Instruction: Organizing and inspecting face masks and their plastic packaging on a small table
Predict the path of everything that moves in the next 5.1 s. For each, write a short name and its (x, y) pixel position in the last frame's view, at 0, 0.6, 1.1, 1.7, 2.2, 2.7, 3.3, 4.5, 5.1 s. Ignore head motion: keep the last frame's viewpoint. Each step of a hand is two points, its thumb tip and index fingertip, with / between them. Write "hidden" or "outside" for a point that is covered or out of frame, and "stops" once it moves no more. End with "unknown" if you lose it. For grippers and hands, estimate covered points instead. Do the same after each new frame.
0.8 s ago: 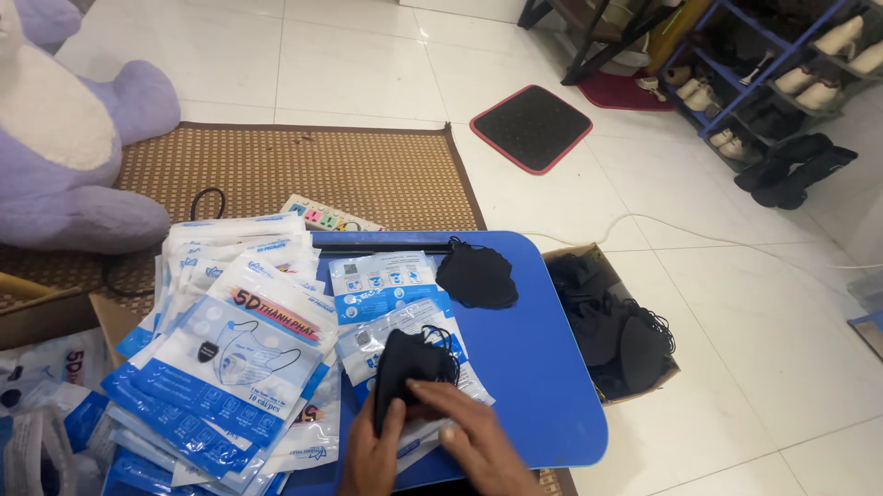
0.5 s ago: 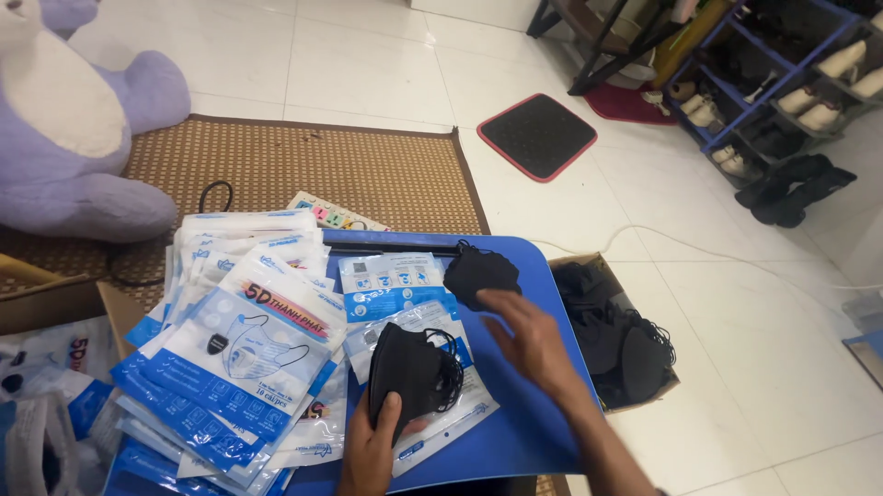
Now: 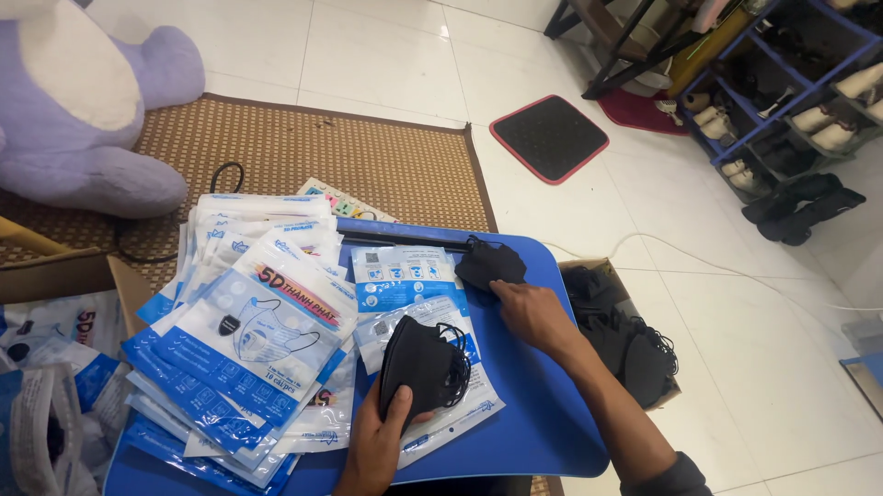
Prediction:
stack of black face masks: (419, 366) (424, 368) (424, 368) (424, 368) (416, 359) (412, 357) (436, 366) (434, 387) (486, 402)
single black face mask: (493, 269) (493, 269) (496, 275) (499, 268) (577, 255) hidden hidden hidden hidden
left hand: (405, 385)/(407, 361) (410, 386)/(411, 363) (410, 386)/(411, 363) (409, 385)/(408, 362) (399, 387)/(399, 365) (388, 389)/(389, 354) (437, 422)/(420, 364) (391, 374)/(406, 339) (368, 374)/(420, 343)
right hand: (510, 304)/(492, 283) (509, 294)/(496, 281) (505, 279)/(508, 287) (528, 268)/(528, 264) (594, 259)/(598, 265) (406, 395)/(404, 384) (451, 381)/(438, 370) (463, 442)/(450, 409) (519, 395)/(505, 366)

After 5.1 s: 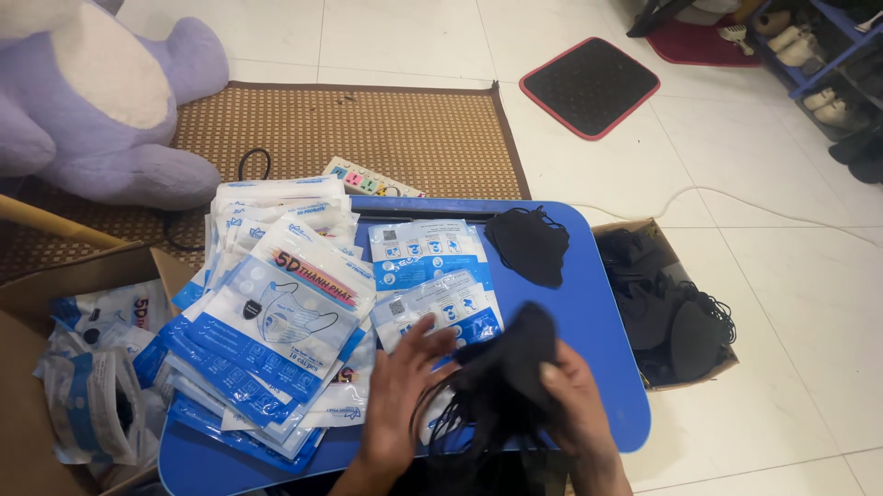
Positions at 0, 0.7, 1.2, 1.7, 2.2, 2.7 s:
stack of black face masks: (508, 375) (454, 358) (478, 373) (586, 337) (582, 344) (496, 391)
blue and white plastic mask bag: (441, 324) (441, 324) (441, 324) (441, 324) (483, 349) (487, 337)
left hand: (380, 350)/(433, 318) (452, 365)/(441, 330) (470, 367)/(457, 327) (465, 383)/(466, 347) (442, 397)/(462, 380) (465, 390)/(461, 370)
right hand: (542, 368)/(529, 338) (445, 417)/(451, 371) (496, 406)/(490, 357) (595, 356)/(598, 336) (591, 363)/(588, 342) (520, 395)/(506, 355)

